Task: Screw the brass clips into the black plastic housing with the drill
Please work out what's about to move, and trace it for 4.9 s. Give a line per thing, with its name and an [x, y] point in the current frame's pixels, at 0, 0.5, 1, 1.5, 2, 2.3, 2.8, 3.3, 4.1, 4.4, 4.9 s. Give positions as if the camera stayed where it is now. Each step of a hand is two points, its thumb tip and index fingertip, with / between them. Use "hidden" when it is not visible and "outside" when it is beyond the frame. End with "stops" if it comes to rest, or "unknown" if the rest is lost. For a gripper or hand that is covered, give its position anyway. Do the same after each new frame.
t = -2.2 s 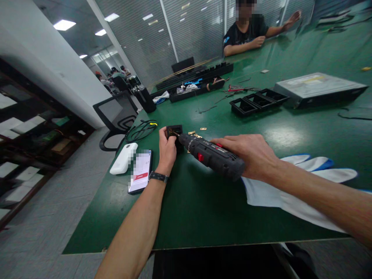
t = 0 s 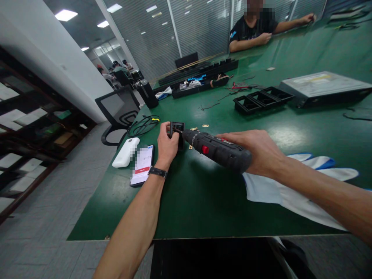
right hand: [226, 158]/[214, 143] [227, 155]/[215, 141] [226, 159]/[212, 147] [226, 158]/[214, 145] [227, 158]/[215, 148] [225, 159]/[216, 149] [225, 159]/[214, 147] [225, 160]/[216, 150] stops

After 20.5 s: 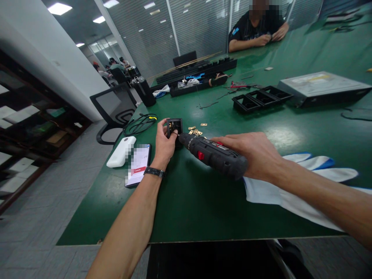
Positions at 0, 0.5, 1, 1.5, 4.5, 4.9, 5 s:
black and red cordless drill: [215, 156] [221, 143] [236, 130] [239, 135] [213, 130] stops
black plastic housing: [174, 128] [176, 130] [177, 132] [179, 134] [163, 132] [176, 128] [180, 125]
right hand: [224, 159]/[212, 148] [229, 149]/[216, 131] [240, 131]/[239, 123] [244, 139]/[238, 118] [271, 183]/[264, 160] [204, 152]/[198, 126] [194, 150]/[186, 122]

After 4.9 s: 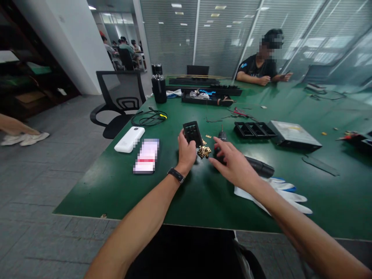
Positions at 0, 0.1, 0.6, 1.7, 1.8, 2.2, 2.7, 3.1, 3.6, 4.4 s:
black and red cordless drill: [232, 156] [232, 156] [232, 156] [232, 156] [232, 156] [232, 156] [232, 156] [232, 156] [228, 152] [237, 149]
black plastic housing: [192, 134] [196, 133] [196, 127] [257, 130] [262, 129] [266, 129] [266, 128] [263, 128] [272, 130] [272, 130]
left hand: [193, 142]/[187, 129] [194, 141]/[187, 129] [197, 135]/[195, 131] [191, 138]/[188, 132] [191, 138]/[188, 132] [191, 138]/[188, 132] [190, 139]/[189, 133] [188, 138]/[187, 132] [210, 153]/[207, 142] [219, 150]/[216, 139]
right hand: [212, 159]/[212, 138] [204, 155]/[203, 132] [199, 142]/[197, 130] [239, 135]/[242, 129] [244, 135]/[247, 127] [257, 137]/[258, 130] [243, 137]/[245, 125] [242, 135]/[241, 124] [234, 160]/[232, 146] [247, 162]/[240, 145]

